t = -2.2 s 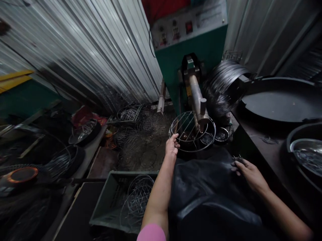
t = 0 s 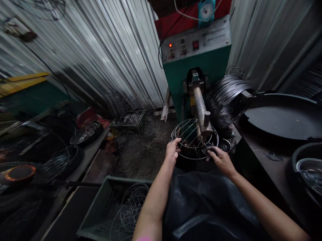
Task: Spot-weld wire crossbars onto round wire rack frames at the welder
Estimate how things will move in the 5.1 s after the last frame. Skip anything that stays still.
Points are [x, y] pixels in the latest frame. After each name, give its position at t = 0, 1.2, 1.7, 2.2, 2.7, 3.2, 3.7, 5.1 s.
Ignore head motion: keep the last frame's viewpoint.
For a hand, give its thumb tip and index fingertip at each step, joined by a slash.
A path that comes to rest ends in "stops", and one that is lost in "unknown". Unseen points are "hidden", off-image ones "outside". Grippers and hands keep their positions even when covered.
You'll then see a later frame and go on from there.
bunch of short wire pieces: [210, 149] hidden hidden hidden [215, 152] [210, 148] [209, 148] [226, 163]
right hand: [208, 150]/[206, 150] [231, 194]/[226, 190] [234, 198]/[232, 191] [235, 198]/[235, 198] [214, 153]/[212, 152] [207, 150]/[205, 150] [206, 149]/[204, 149] [222, 163]/[222, 163]

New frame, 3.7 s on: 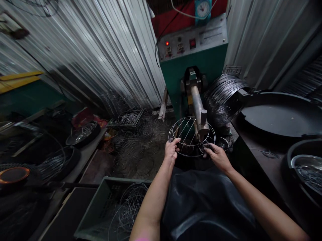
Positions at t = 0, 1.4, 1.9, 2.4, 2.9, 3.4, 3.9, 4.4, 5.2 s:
bunch of short wire pieces: [207, 146] [224, 161] [207, 149] [207, 146] [206, 145] [224, 167] [222, 163] [220, 154] [207, 149]
right hand: [204, 147]/[202, 147] [220, 161]/[219, 160] [205, 151]/[203, 151] [205, 148]/[204, 149] [204, 146]/[203, 147] [223, 167]/[222, 169] [221, 166]/[221, 165] [220, 155]/[218, 152] [205, 150]/[203, 150]

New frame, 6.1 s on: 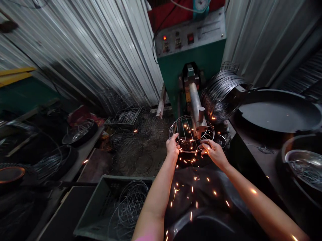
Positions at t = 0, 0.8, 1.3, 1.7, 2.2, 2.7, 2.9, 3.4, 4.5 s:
bunch of short wire pieces: [204, 142] [228, 171] [235, 174] [241, 176] [239, 175] [232, 164] [209, 150] [202, 148] [204, 141]
right hand: [202, 143]/[201, 143] [229, 172]/[226, 174] [242, 189]/[242, 195] [240, 178]/[234, 175] [233, 176]/[234, 176] [229, 164]/[227, 163] [210, 151]/[208, 150] [199, 148]/[198, 148] [201, 141]/[201, 144]

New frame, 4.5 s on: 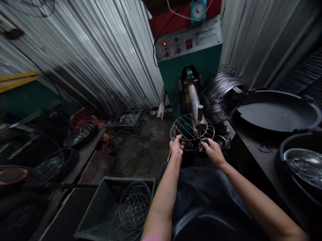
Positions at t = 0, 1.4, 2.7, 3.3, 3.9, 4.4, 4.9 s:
bunch of short wire pieces: [204, 141] [201, 148] [205, 143] [203, 141] [205, 141] [214, 152] [222, 162]
right hand: [201, 141]/[200, 143] [199, 148]/[198, 148] [202, 146]/[201, 145] [201, 142]/[200, 143] [201, 142]/[200, 142] unknown

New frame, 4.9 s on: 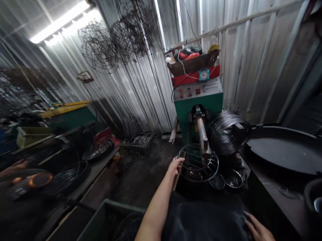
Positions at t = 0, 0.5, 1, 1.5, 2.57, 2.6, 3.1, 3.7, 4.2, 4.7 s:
bunch of short wire pieces: [232, 197] [243, 212] [232, 209] [211, 174] [209, 168] [210, 168] [227, 181] [238, 204] [228, 186] [209, 173]
left hand: [184, 157]/[181, 157] [181, 162]/[177, 165] [184, 161]/[179, 164] [187, 159]/[182, 160] [187, 157]/[183, 161] [187, 157]/[183, 161] [187, 157]/[183, 161] [187, 156]/[183, 160] [186, 161]/[182, 164] [186, 161]/[181, 163]
right hand: [246, 218]/[241, 213] [240, 217]/[241, 215] [228, 208]/[232, 212] [207, 175]/[207, 176] [207, 169]/[206, 170] [208, 169]/[206, 170] [226, 181]/[223, 178] [237, 210]/[234, 202] [224, 187]/[225, 186] [208, 173]/[206, 171]

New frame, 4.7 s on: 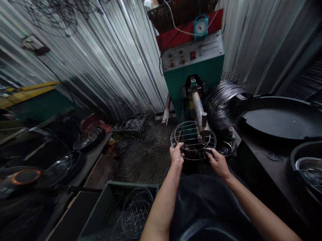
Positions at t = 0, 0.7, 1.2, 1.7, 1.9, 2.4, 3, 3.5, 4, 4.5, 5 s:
bunch of short wire pieces: [207, 151] [207, 150] [207, 148] [220, 155] [229, 169] [235, 182] [227, 178] [208, 152] [206, 152] [206, 149] [206, 147]
right hand: [206, 152]/[204, 150] [204, 151]/[203, 151] [205, 150]/[203, 149] [220, 157]/[217, 154] [228, 169]/[225, 166] [233, 185]/[229, 179] [224, 177]/[221, 176] [206, 152]/[202, 150] [204, 153]/[201, 153] [204, 150]/[202, 151] [205, 148]/[202, 150]

